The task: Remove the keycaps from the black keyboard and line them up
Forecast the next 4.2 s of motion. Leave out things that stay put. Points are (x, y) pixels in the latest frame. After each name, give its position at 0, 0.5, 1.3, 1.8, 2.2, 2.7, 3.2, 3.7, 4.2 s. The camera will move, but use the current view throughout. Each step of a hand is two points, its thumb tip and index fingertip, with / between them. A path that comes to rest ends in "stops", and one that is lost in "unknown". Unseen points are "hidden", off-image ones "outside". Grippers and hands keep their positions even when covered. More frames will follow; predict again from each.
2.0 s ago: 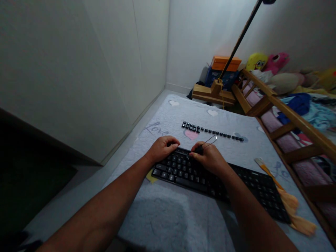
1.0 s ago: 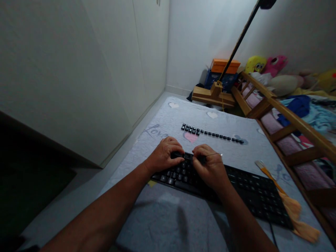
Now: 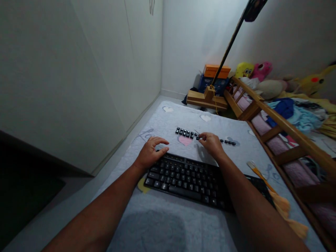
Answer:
wire keycap puller: (203, 138) (200, 137) (201, 137) (214, 162) (200, 172) (197, 176) (199, 174) (198, 172) (198, 171)
left hand: (168, 148)/(169, 145) (168, 149)/(169, 147) (168, 150)/(169, 148) (170, 150)/(172, 151) stops
right hand: (201, 140)/(198, 137) (198, 140)/(196, 137) (199, 139)/(197, 137) (212, 153)/(204, 158) (191, 169)/(191, 169) (191, 172)/(189, 175) (192, 172)/(191, 172) (191, 170)/(191, 171) (191, 171)/(191, 170)

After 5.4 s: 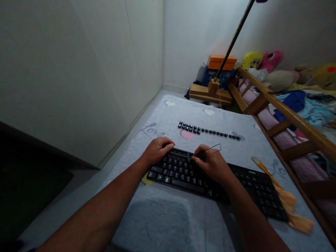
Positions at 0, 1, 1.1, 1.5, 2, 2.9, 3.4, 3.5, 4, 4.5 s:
wire keycap puller: (202, 155) (200, 160) (199, 161) (197, 160) (206, 148) (207, 132) (206, 132) (206, 132) (207, 132) (228, 148)
black keycap: (189, 159) (186, 159) (186, 159) (186, 154) (196, 143) (202, 134) stops
left hand: (173, 145)/(175, 147) (185, 162)/(185, 158) (184, 162)/(185, 159) (185, 161)/(185, 157) (179, 151)/(181, 146) (171, 141)/(172, 142) stops
right hand: (194, 158)/(194, 158) (191, 161)/(191, 161) (192, 162)/(191, 162) (197, 161)/(188, 154) (200, 146)/(197, 143) (205, 135)/(203, 132) (204, 135)/(202, 132) (204, 135)/(202, 132) (205, 135)/(203, 132) (230, 140)/(218, 145)

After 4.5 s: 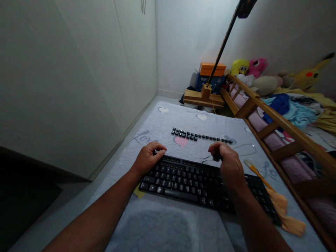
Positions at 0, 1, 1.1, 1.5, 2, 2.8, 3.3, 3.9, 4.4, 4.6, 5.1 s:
wire keycap puller: (219, 154) (198, 175) (199, 175) (200, 174) (200, 174) (199, 173) (198, 173) (197, 170) (198, 165) (199, 162) (202, 166)
left hand: (164, 151)/(166, 152) (165, 151)/(166, 152) (165, 151)/(166, 152) (165, 151)/(166, 152) (165, 151)/(166, 152) (165, 151)/(166, 152) (165, 151)/(166, 153) (165, 152)/(166, 153) (165, 153)/(166, 154) (165, 153)/(166, 154) (186, 173)/(189, 164)
right hand: (220, 146)/(209, 152) (193, 174)/(190, 174) (193, 174)/(190, 174) (194, 173)/(192, 175) (195, 172)/(193, 174) (194, 170)/(193, 173) (193, 173)/(192, 174) (192, 171)/(191, 171) (192, 167)/(192, 166) stops

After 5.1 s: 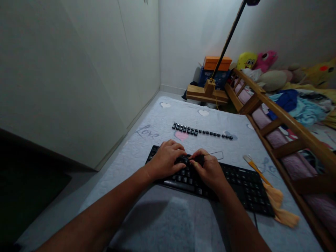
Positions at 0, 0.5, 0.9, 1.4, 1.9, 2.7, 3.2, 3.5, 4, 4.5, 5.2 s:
wire keycap puller: (200, 159) (199, 163) (201, 165) (196, 164) (209, 144) (204, 134) (204, 134) (207, 133) (217, 158) (205, 167) (201, 171)
black keycap: (187, 160) (187, 161) (189, 160) (187, 159) (201, 141) (200, 134) stops
left hand: (185, 166)/(188, 157) (186, 165)/(186, 161) (185, 163)/(187, 159) (187, 162)/(189, 157) (169, 141)/(170, 139) (164, 138)/(164, 140) (164, 139)/(164, 140) (164, 139)/(164, 141) (164, 140)/(164, 142) (171, 144)/(173, 144) (174, 150)/(175, 151)
right hand: (192, 161)/(192, 160) (192, 163)/(190, 163) (196, 166)/(193, 166) (191, 162)/(188, 156) (203, 144)/(201, 142) (202, 136)/(200, 134) (202, 136)/(200, 135) (205, 134)/(202, 133) (217, 149)/(209, 153) (199, 167)/(197, 164) (197, 169)/(194, 168)

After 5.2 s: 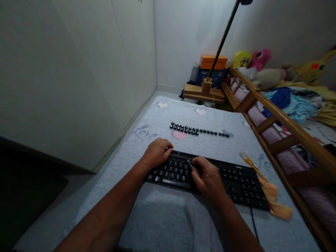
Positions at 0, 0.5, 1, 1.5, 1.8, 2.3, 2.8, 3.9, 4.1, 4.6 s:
wire keycap puller: (198, 169) (200, 167) (200, 166) (199, 165) (197, 166) (199, 164) (200, 159) (199, 152) (199, 151) (200, 156)
left hand: (171, 149)/(173, 151) (171, 150)/(173, 151) (172, 150)/(173, 152) (172, 150)/(172, 152) (172, 150)/(172, 152) (174, 152)/(177, 150) (180, 156)/(182, 156) (181, 158)/(182, 157) (181, 158)/(183, 157) (185, 166)/(186, 159)
right hand: (195, 168)/(192, 166) (196, 167)/(194, 166) (196, 165)/(193, 165) (195, 165)/(194, 166) (193, 165)/(192, 164) (193, 164)/(192, 164) (194, 161)/(193, 161) (193, 157)/(192, 156) (193, 156)/(192, 155) (192, 159)/(191, 158)

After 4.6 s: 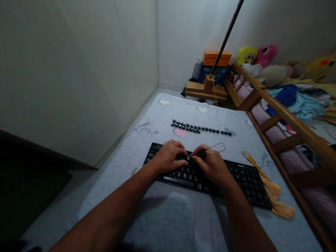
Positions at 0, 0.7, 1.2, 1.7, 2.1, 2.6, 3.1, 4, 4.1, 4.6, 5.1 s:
wire keycap puller: (202, 154) (202, 156) (197, 157) (211, 137) (209, 131) (208, 130) (207, 130) (229, 155) (222, 159) (209, 166) (208, 168)
black keycap: (189, 157) (190, 156) (188, 155) (203, 135) (203, 131) stops
left hand: (187, 163)/(187, 157) (188, 160)/(187, 155) (188, 158)/(188, 153) (186, 154)/(186, 148) (184, 153)/(185, 149) (184, 153)/(184, 150) (184, 153)/(184, 151) (182, 152)/(185, 150) (183, 151)/(187, 150) (185, 151)/(190, 151) (186, 152)/(188, 153)
right hand: (194, 156)/(193, 156) (199, 154)/(193, 156) (191, 156)/(187, 154) (205, 138)/(204, 135) (206, 133)/(204, 131) (205, 133)/(203, 131) (205, 133)/(203, 131) (231, 144)/(221, 148) (223, 152)/(215, 155) (202, 165)/(200, 163) (203, 168)/(200, 167)

